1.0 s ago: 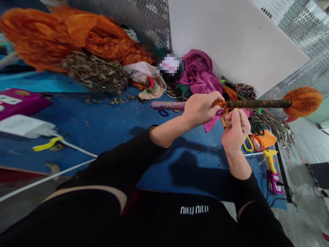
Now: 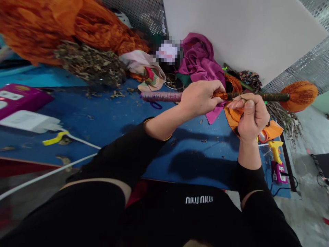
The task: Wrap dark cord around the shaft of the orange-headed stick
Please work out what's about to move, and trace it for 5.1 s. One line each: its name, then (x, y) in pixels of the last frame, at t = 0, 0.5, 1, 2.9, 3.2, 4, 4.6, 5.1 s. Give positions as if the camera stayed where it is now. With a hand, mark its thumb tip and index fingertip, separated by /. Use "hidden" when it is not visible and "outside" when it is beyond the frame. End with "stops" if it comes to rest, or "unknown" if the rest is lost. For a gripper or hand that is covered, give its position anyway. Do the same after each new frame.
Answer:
orange-headed stick: (232, 97) (232, 106) (233, 103) (212, 84) (214, 90) (229, 80) (230, 87) (231, 91)
dark cord: (242, 100) (244, 91) (247, 93) (276, 98) (267, 97) (224, 92) (233, 99) (230, 111)
left hand: (218, 99)/(223, 94) (219, 106)/(224, 101) (218, 104)/(223, 101) (203, 81)/(203, 77) (206, 93)/(208, 87) (216, 90)/(219, 82) (220, 96)/(222, 89) (220, 98)/(224, 96)
right hand: (250, 102)/(236, 104) (254, 90)/(242, 96) (261, 92)/(245, 99) (288, 102)/(287, 106) (285, 97)/(278, 102) (218, 93)/(219, 105) (244, 96)/(228, 104) (241, 94)/(224, 99)

